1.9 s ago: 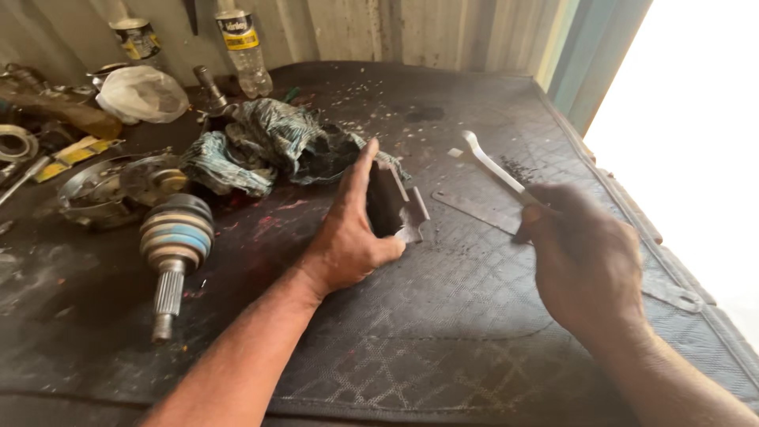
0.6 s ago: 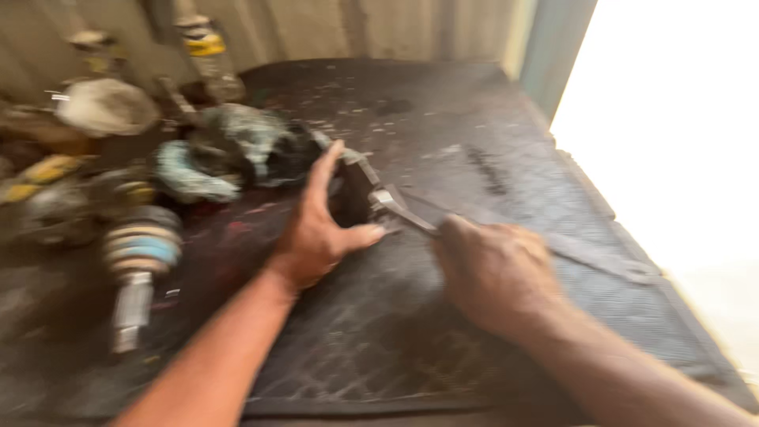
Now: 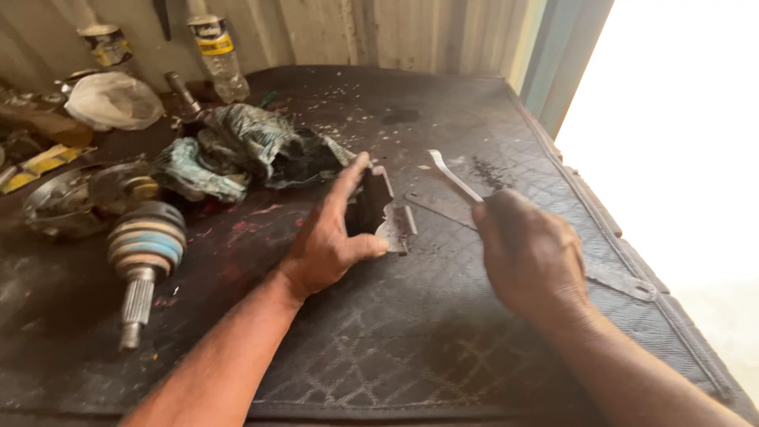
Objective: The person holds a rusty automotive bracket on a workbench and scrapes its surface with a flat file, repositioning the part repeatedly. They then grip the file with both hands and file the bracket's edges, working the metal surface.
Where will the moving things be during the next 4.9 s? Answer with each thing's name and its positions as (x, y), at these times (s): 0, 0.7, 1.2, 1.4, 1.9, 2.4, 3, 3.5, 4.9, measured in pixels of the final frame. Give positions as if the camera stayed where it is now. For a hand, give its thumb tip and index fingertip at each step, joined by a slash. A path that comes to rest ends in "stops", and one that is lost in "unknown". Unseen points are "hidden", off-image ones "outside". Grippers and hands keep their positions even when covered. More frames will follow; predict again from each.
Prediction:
rusty metal bracket: (382, 209) (328, 184) (320, 180) (326, 186) (298, 172) (369, 227) (372, 233) (379, 216) (380, 216)
small open-ended wrench: (464, 187) (414, 171) stops
long flat file blade: (540, 246) (540, 246) (425, 228) (453, 248) (376, 327) (443, 212) (472, 245) (484, 244) (458, 261)
left hand: (386, 248)/(368, 156) (311, 206)/(308, 136) (305, 199)/(300, 138) (314, 205)/(312, 142) (294, 196)/(282, 134) (367, 261)/(361, 168) (357, 289)/(369, 182) (378, 262)/(373, 168) (380, 266)/(376, 169)
right hand: (472, 213)/(486, 228) (449, 202)/(455, 187) (470, 232)/(490, 233) (474, 238)/(498, 242) (394, 256)/(394, 246) (500, 211)/(494, 208) (429, 247)/(432, 232) (446, 239)/(429, 217) (426, 249)/(408, 234)

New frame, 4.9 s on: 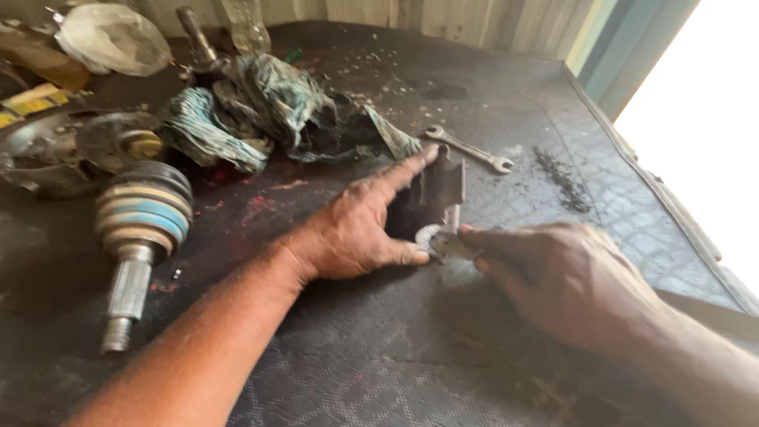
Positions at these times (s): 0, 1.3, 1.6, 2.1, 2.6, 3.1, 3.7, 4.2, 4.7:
long flat file blade: (605, 289) (607, 272) (609, 270) (608, 280) (597, 282) (599, 275) (589, 281) (582, 276) (586, 273)
right hand: (483, 247)/(458, 226) (483, 238)/(463, 227) (482, 232)/(458, 222) (464, 237)/(446, 218) (469, 243)/(445, 230) (456, 238)/(435, 216) (467, 244)/(439, 229) (459, 248)/(435, 225) (456, 240)/(435, 225)

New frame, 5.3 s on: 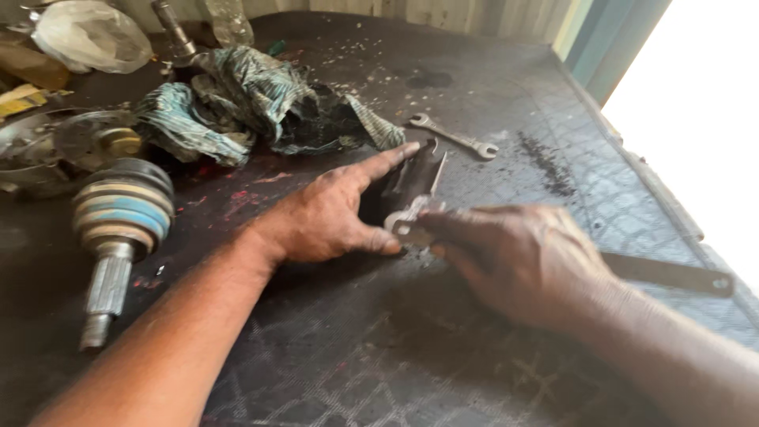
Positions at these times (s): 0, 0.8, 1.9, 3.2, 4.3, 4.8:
long flat file blade: (565, 257) (598, 255) (611, 261) (607, 243) (592, 225) (599, 216)
right hand: (446, 232)/(421, 218) (449, 215)/(424, 198) (456, 219)/(435, 200) (461, 203)/(449, 192) (459, 180)/(464, 179) (444, 177)/(459, 183)

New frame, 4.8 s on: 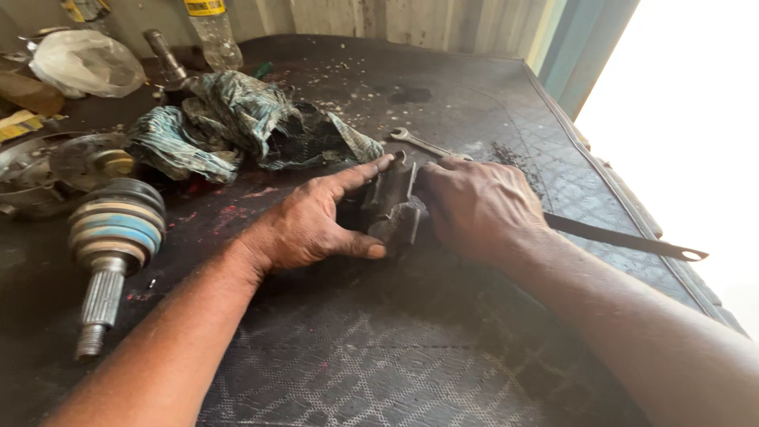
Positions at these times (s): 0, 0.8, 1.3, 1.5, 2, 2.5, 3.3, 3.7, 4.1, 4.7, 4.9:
long flat file blade: (557, 223) (571, 233) (576, 240) (565, 251) (567, 244) (567, 250) (549, 267) (542, 252) (539, 262) (541, 257) (558, 248)
right hand: (417, 191)/(432, 195) (431, 207)/(433, 201) (426, 209)/(433, 194) (422, 207)/(416, 198) (425, 213)/(437, 217) (422, 214)/(422, 206) (406, 243)/(408, 234) (401, 236)/(412, 233) (398, 244)/(399, 236) (407, 239)/(418, 238) (413, 225)/(425, 219)

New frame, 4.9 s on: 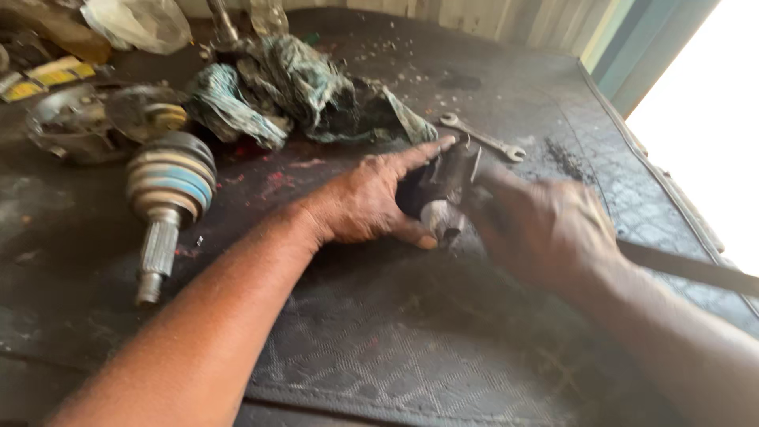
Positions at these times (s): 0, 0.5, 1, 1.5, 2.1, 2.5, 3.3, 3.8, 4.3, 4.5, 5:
long flat file blade: (619, 249) (613, 269) (611, 269) (676, 250) (625, 259) (639, 262) (639, 279) (627, 274) (615, 269) (610, 267) (622, 271)
right hand: (464, 210)/(474, 206) (473, 219)/(463, 212) (468, 232)/(455, 212) (507, 168)/(495, 154) (500, 227)/(495, 212) (486, 224)/(461, 204) (481, 219)/(459, 214) (480, 216)/(462, 204) (477, 216)/(475, 213) (474, 207)/(461, 207) (468, 206)/(464, 196)

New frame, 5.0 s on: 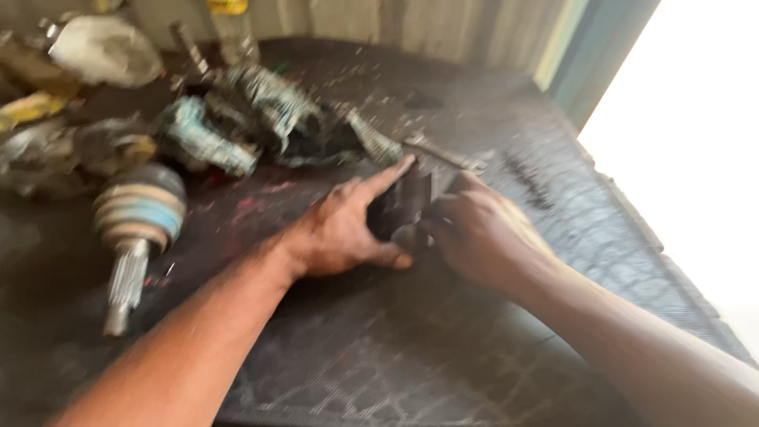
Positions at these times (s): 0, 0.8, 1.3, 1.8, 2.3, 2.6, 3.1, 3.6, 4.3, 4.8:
rusty metal bracket: (408, 206) (410, 208) (408, 205) (409, 205) (410, 207) (406, 203) (408, 207) (425, 208) (265, 96) (285, 92)
long flat file blade: (575, 275) (592, 277) (576, 275) (576, 282) (565, 267) (559, 276) (585, 246) (610, 217) (484, 325) (460, 336)
left hand: (407, 273)/(407, 154) (407, 272)/(411, 151) (406, 268)/(403, 151) (409, 265)/(402, 151) (407, 265)/(403, 154) (406, 266)/(396, 156) (411, 264)/(400, 157) (416, 253)/(422, 168) (287, 102)/(285, 98) (285, 99)/(308, 104)
right hand: (432, 222)/(429, 212) (444, 229)/(435, 223) (458, 246)/(448, 238) (441, 238)/(420, 233) (434, 234)/(428, 224) (433, 238)/(429, 227) (427, 236)/(433, 231) (489, 177)/(483, 166) (376, 345)/(348, 310) (353, 375)/(320, 337)

